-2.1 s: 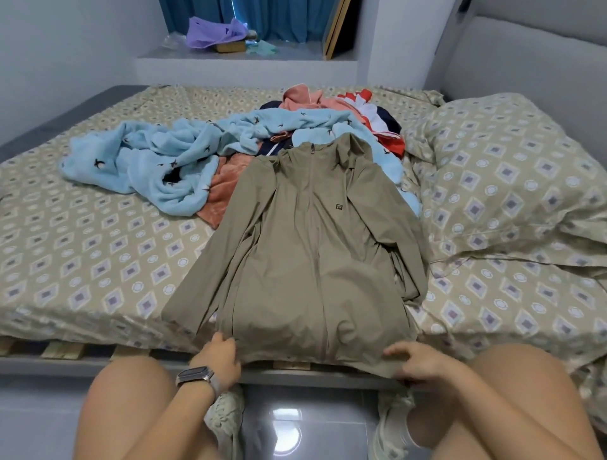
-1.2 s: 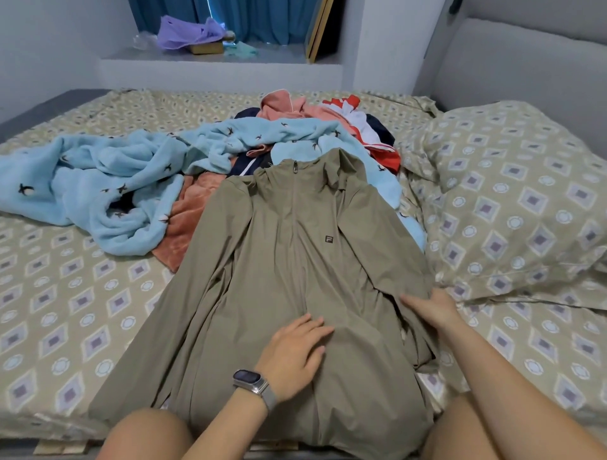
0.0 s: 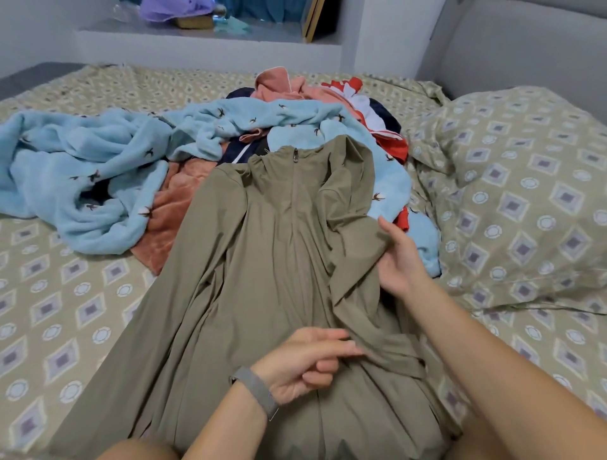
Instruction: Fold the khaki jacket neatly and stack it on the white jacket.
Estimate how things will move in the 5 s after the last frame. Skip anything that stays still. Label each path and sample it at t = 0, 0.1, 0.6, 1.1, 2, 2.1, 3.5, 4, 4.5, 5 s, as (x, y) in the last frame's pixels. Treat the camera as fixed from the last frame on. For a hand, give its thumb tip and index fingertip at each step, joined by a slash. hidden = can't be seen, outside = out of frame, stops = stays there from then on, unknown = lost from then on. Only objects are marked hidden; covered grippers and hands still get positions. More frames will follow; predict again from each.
khaki jacket: (280, 299) (282, 295) (288, 302) (285, 307) (286, 311) (287, 310) (296, 300) (296, 293) (301, 296) (300, 303)
left hand: (358, 348)/(353, 337) (362, 351)/(353, 340) (378, 334)/(361, 323) (363, 331)/(355, 317) (333, 345)/(353, 345) (319, 328)/(338, 329) (359, 358)/(366, 362) (372, 346)/(373, 342) (410, 418)/(400, 412) (271, 316)/(273, 311)
right hand: (373, 218)/(355, 219) (391, 209)/(373, 208) (360, 317)/(378, 317) (381, 340)/(366, 335) (359, 264)/(344, 264) (360, 254)/(349, 249) (405, 215)/(399, 211) (376, 200)/(370, 197) (399, 215)/(396, 215) (385, 204)/(388, 200)

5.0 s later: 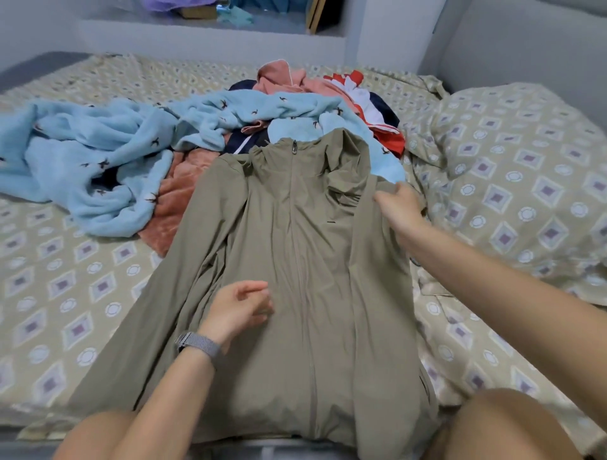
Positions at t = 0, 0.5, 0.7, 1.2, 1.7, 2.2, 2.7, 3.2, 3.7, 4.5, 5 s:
khaki jacket: (294, 285) (280, 289) (269, 295) (284, 287) (294, 273) (288, 274) (300, 281) (298, 276) (299, 276) (298, 283) (295, 282)
left hand: (266, 295)/(269, 290) (152, 333)/(134, 330) (143, 281)/(144, 272) (190, 285)/(194, 289) (245, 289)/(223, 285) (198, 211)/(206, 210) (252, 231)/(243, 212) (231, 219)/(229, 224) (246, 228)/(240, 221) (230, 244)/(227, 242) (267, 264)/(265, 260)
right hand: (375, 193)/(379, 189) (206, 225)/(206, 229) (158, 220)/(189, 232) (233, 209)/(218, 211) (228, 279)/(240, 296) (251, 330)/(243, 310) (362, 350)/(330, 316) (357, 357)/(358, 320) (334, 346)/(352, 336) (317, 335)/(338, 315) (352, 361)/(370, 367)

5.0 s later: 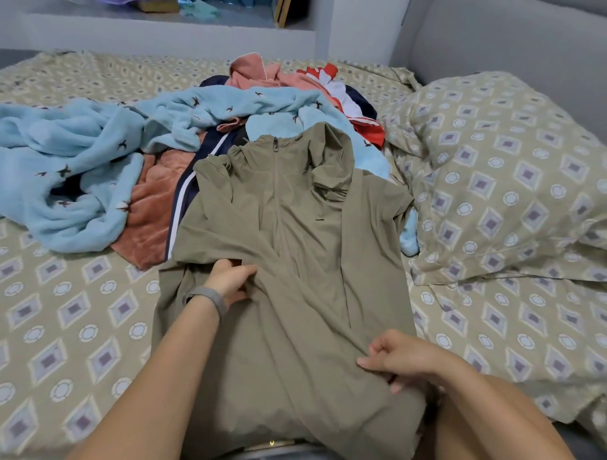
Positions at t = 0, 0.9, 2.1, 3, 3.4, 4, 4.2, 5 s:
khaki jacket: (289, 285) (298, 276) (291, 287) (286, 287) (289, 270) (283, 248) stops
left hand: (257, 268)/(255, 264) (392, 318)/(382, 314) (266, 384)/(270, 366) (260, 348)/(259, 311) (260, 207)/(255, 198) (246, 141)/(252, 173) (257, 145)/(254, 155) (276, 155)/(257, 155)
right hand: (356, 361)/(375, 365) (390, 258)/(400, 268) (336, 255)/(324, 252) (317, 266)/(332, 229) (326, 183)/(330, 184) (313, 116)/(314, 135) (307, 86)/(304, 107) (303, 146)/(321, 144)

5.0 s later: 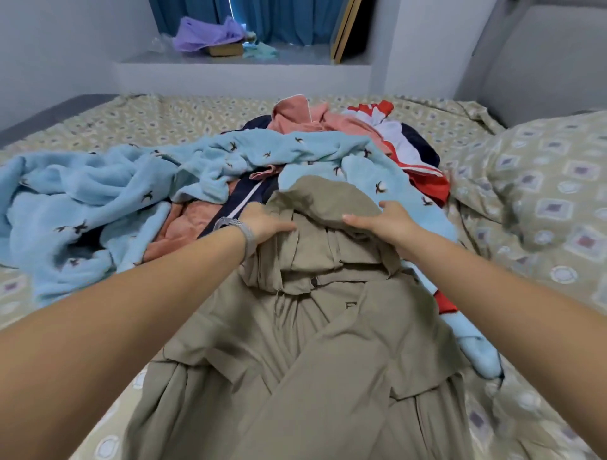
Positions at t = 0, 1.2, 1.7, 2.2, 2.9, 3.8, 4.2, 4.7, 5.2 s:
khaki jacket: (308, 346) (300, 400) (304, 396) (304, 352) (290, 346) (291, 371) (285, 369) (291, 373) (301, 406)
left hand: (305, 224)/(285, 217) (286, 427)/(295, 364) (248, 301)/(207, 275) (250, 251)/(237, 238) (209, 267)/(201, 278) (169, 384)/(173, 382) (116, 348)/(122, 356) (174, 377)/(148, 392) (173, 432)/(172, 441)
right hand: (341, 213)/(366, 206) (304, 434)/(307, 360) (351, 302)/(373, 264) (359, 231)/(366, 223) (365, 270)/(379, 275) (395, 426)/(389, 432) (412, 419)/(445, 402) (383, 426)/(410, 425) (427, 455)/(432, 429)

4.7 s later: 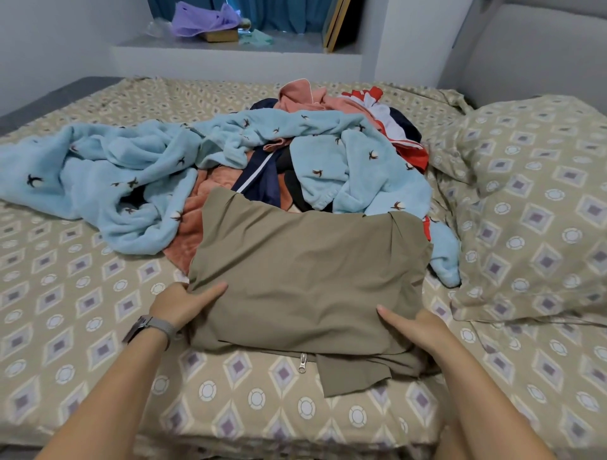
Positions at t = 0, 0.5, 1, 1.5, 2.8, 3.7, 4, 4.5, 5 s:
khaki jacket: (308, 285) (319, 300) (340, 327) (340, 326) (253, 328) (266, 313) (266, 320) (272, 330) (275, 329)
left hand: (226, 281)/(204, 297) (233, 309)/(231, 317) (239, 353)/(212, 358) (364, 338)/(354, 293) (203, 292)/(233, 304) (256, 328)/(242, 328) (233, 307)/(231, 318) (228, 368)/(219, 389) (251, 270)/(242, 289)
right hand: (376, 307)/(394, 316) (405, 320)/(409, 309) (444, 348)/(450, 346) (425, 298)/(429, 292) (210, 314)/(212, 276) (276, 390)/(292, 320) (331, 395)/(315, 369) (334, 400)/(327, 351) (290, 385)/(293, 352)

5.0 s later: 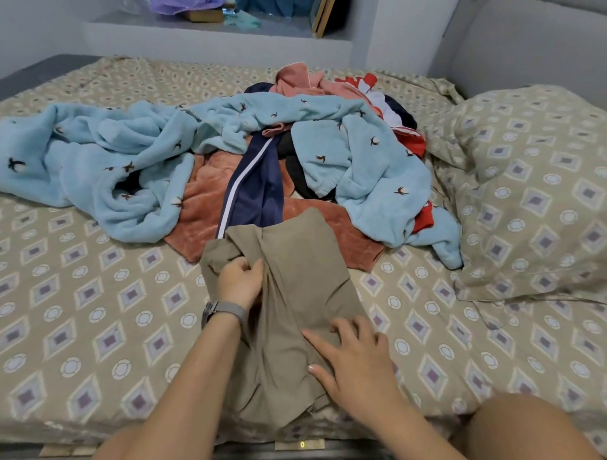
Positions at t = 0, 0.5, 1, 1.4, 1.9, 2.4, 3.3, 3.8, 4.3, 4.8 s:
khaki jacket: (289, 313) (282, 310) (287, 309) (293, 311) (291, 313) (287, 319) (286, 317) (292, 319) (286, 321) (285, 325)
left hand: (262, 255)/(254, 274) (275, 285)/(258, 320) (276, 367)/(256, 386) (241, 354)/(240, 366) (248, 364)/(229, 395) (235, 393)/(224, 399) (217, 314)/(206, 311) (223, 245)/(218, 265) (213, 236)/(210, 264) (196, 252)/(201, 269)
right hand: (308, 366)/(309, 335) (302, 349)/(309, 308) (360, 370)/(357, 329) (395, 355)/(383, 337) (365, 361)/(363, 351) (353, 384)/(368, 396) (302, 298)/(324, 260) (316, 243)/(318, 257) (307, 231)/(317, 251) (310, 225)/(314, 241)

